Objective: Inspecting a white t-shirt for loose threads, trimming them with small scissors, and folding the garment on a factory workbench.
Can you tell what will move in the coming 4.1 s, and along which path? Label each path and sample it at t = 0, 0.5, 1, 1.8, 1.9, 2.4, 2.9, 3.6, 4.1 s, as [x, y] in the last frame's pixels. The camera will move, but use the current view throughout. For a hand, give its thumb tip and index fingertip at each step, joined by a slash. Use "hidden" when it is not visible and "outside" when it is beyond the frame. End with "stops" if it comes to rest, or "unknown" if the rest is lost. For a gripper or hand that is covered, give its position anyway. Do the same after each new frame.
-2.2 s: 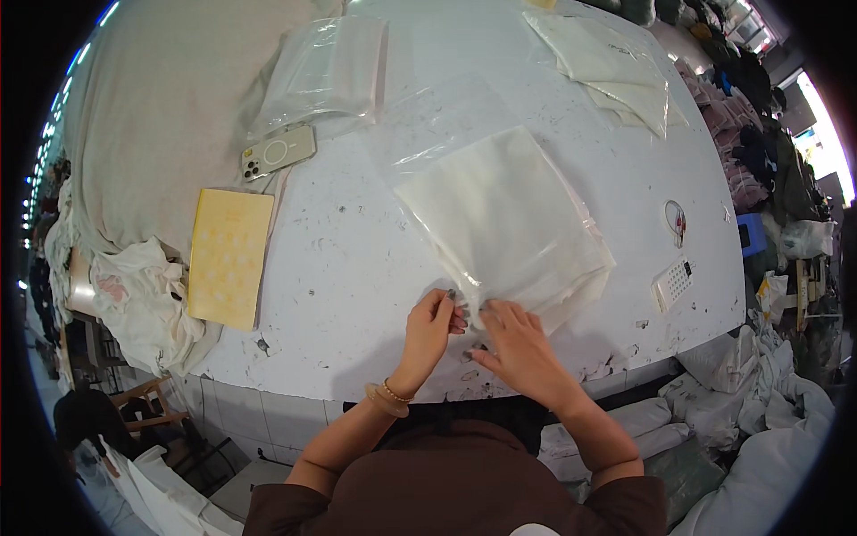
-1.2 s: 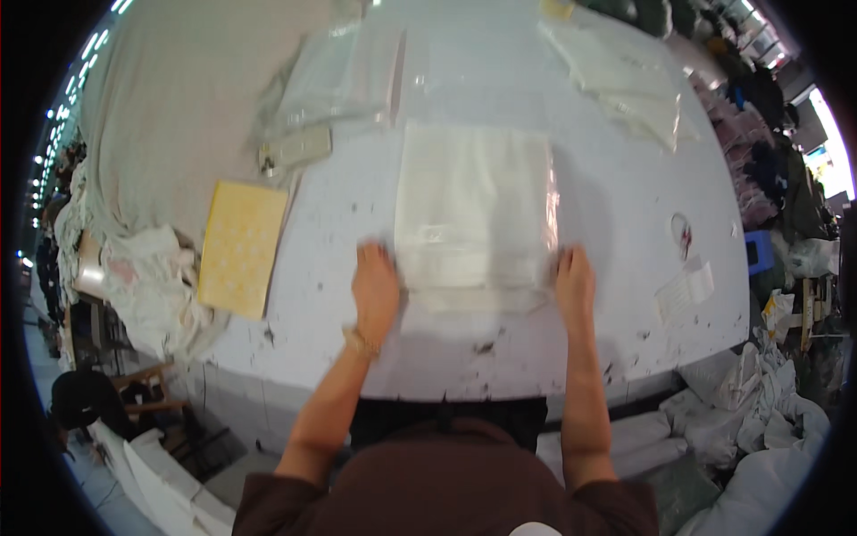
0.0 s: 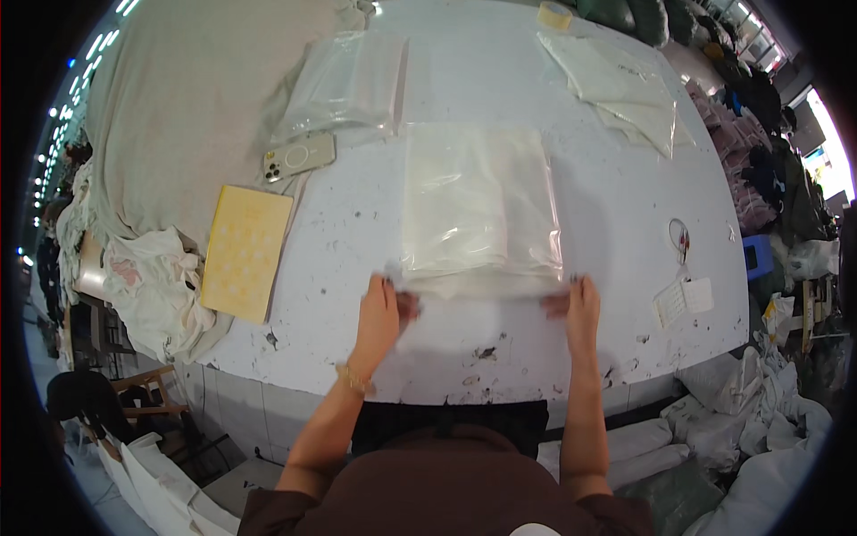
folded white t-shirt: [479, 209] [479, 201] [474, 230] [482, 240] [483, 240] [487, 245] [493, 231] [538, 239] [501, 196]
clear plastic bag: [481, 209] [486, 218] [486, 249] [491, 256] [492, 257] [491, 261] [498, 253] [543, 261] [504, 242]
left hand: [389, 282]/[392, 290] [457, 329]/[465, 291] [512, 338]/[523, 306] [484, 218]/[492, 185] [473, 209]/[477, 178] [525, 172]/[527, 147] [526, 256]/[530, 215] [377, 292]/[372, 261] [397, 299]/[388, 277]
right hand: [576, 279]/[568, 290] [602, 294]/[600, 302] [491, 330]/[485, 302] [521, 280]/[521, 248] [528, 272]/[541, 241] [501, 294]/[517, 260] [552, 396]/[543, 378] [597, 223]/[583, 206] [371, 367]/[357, 343]

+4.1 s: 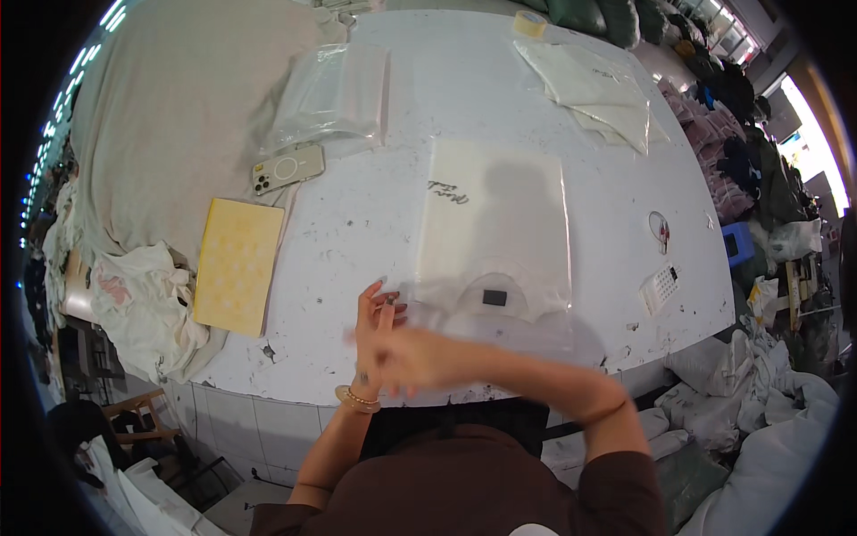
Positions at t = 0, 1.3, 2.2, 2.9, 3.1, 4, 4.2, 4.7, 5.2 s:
clear plastic bag: [494, 244] [488, 203] [483, 219] [478, 220] [478, 219] [472, 224] stops
sticker sheets with black binder clip: [659, 288] [659, 288] [659, 288] [659, 288] [659, 288] [651, 286] [650, 287] [609, 303] [607, 290]
left hand: [392, 306]/[381, 284] [477, 273]/[481, 267] [493, 286]/[503, 257] [563, 290]/[568, 302] [504, 300]/[503, 314] [462, 308]/[461, 321] [490, 329]/[490, 331] [604, 326]/[595, 288] [575, 297]/[572, 273]
right hand: [375, 373]/[358, 351] [495, 311]/[493, 292] [500, 326]/[500, 302] [573, 285]/[573, 298] [578, 286]/[578, 300] [669, 269]/[677, 271] [666, 263]/[665, 261] [637, 268]/[626, 272] [594, 333]/[604, 315]

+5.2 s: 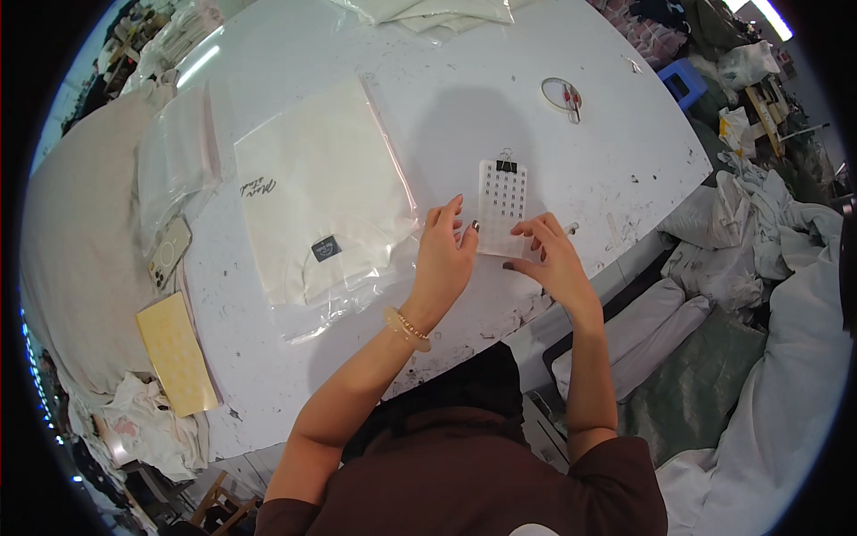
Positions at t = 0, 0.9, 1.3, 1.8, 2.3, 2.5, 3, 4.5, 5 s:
folded white t-shirt: [323, 190] [323, 190] [323, 190] [323, 190] [323, 190] [323, 190] [323, 190] [327, 199] [338, 254]
clear plastic bag: [328, 206] [328, 206] [328, 206] [328, 206] [328, 206] [328, 206] [328, 206] [338, 211] [355, 253]
small round size sticker: hidden hidden hidden [523, 215] [523, 200] [392, 172] [384, 174] hidden hidden
left hand: [471, 229]/[460, 201] [461, 234]/[466, 225] [504, 204]/[512, 214] [507, 219]/[517, 218] [489, 268]/[482, 269] [446, 264]/[424, 222] [441, 269]/[408, 225] [272, 282]/[255, 267] [308, 383]/[320, 367]
right hand: [519, 260]/[521, 233] [515, 235]/[510, 220] [528, 215]/[522, 193] [533, 222]/[528, 207] [529, 206]/[531, 195] [403, 174]/[401, 165] [389, 169]/[411, 153] [358, 179]/[358, 176] [310, 227]/[303, 217]

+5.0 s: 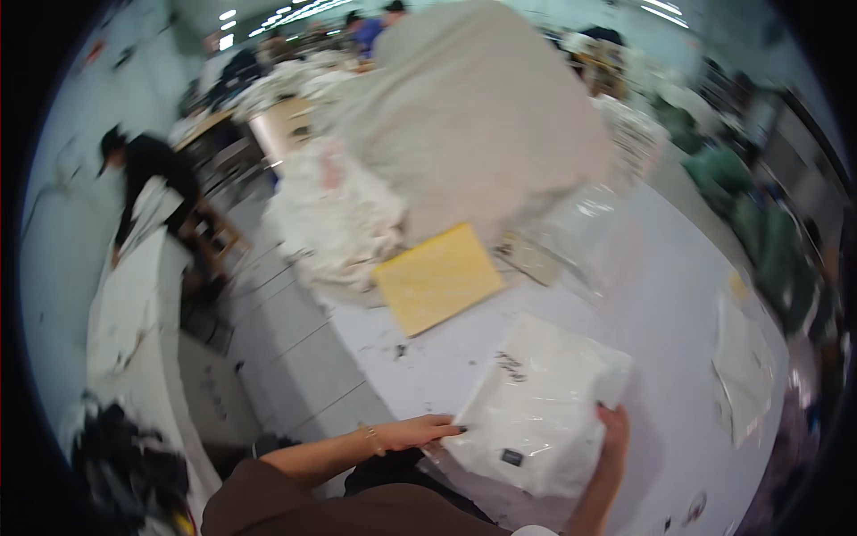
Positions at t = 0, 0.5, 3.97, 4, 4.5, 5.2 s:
folded white t-shirt: [538, 405] [745, 368] stops
clear plastic bag: [534, 413] [745, 368] stops
white t-shirt with black script logo: [134, 301] [134, 301] [608, 402] [611, 414] [624, 362] [518, 454]
left hand: [461, 429]/[466, 429] [425, 405]/[439, 400] [395, 29]/[411, 22] [394, 41]/[403, 39] [214, 27]/[238, 6] [484, 444]/[508, 419]
right hand: [598, 409]/[597, 395] [765, 388]/[775, 381] outside unknown

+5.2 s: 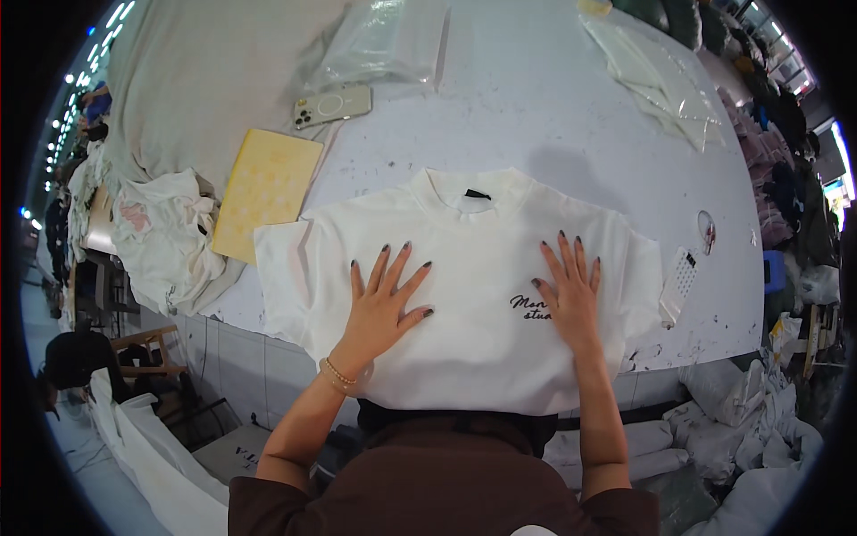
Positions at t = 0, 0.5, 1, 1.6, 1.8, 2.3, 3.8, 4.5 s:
white t-shirt with black script logo: [466, 295] [463, 288] [459, 283] [446, 311] [448, 316] [451, 320] [451, 319] [471, 317]
left hand: [428, 310]/[427, 268] [473, 227]/[480, 203] [412, 206]/[402, 172] [341, 265]/[361, 250] [344, 271]/[365, 253] [423, 286]/[432, 271] [398, 296]/[401, 271] [379, 278]/[386, 267]
right hand: [540, 282]/[546, 247] [504, 230]/[500, 213] [523, 202]/[530, 178] [592, 262]/[577, 250] [597, 269]/[579, 257] [593, 269]/[577, 257] [520, 294]/[513, 267] [706, 231]/[717, 239]

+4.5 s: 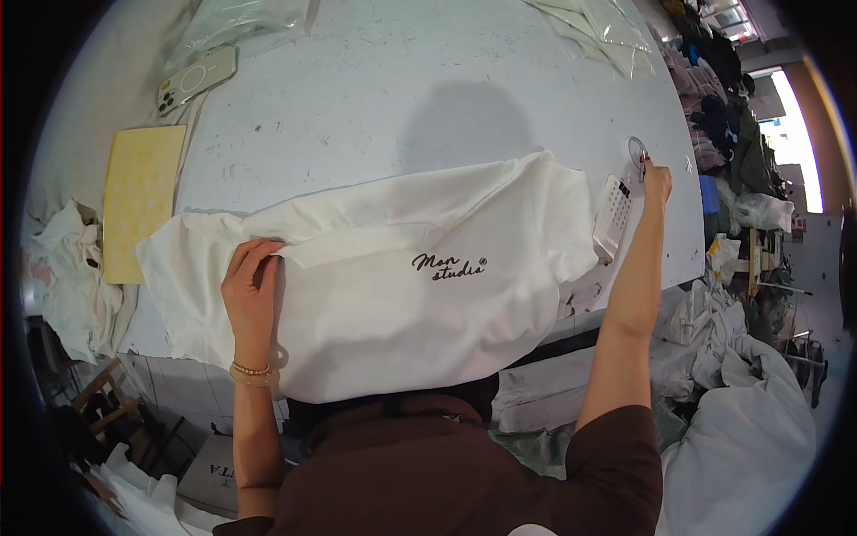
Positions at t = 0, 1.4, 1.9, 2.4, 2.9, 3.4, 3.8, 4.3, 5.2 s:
white t-shirt with black script logo: [382, 284] [337, 300] [338, 299] [339, 297] [339, 291] [371, 282] [376, 275] [373, 283] [374, 286]
small red-handled thread snips: [644, 163] [299, 234] [299, 230] [299, 229] [539, 146] [438, 177] [505, 161] [489, 158] [472, 163]
left hand: [271, 261]/[275, 247] [287, 257]/[286, 243] [288, 257]/[285, 243] [287, 257]/[284, 244] [176, 252]/[184, 245] [299, 220]/[295, 193] [275, 199]/[283, 186] [243, 195]/[259, 188] [344, 175]/[355, 170]
right hand: [644, 160]/[655, 168] [334, 233]/[321, 217] [327, 230]/[320, 215] [329, 229]/[320, 214] [564, 153]/[548, 137] [444, 185]/[456, 176] [479, 163]/[473, 160] [469, 170]/[458, 167] [440, 185]/[437, 154]

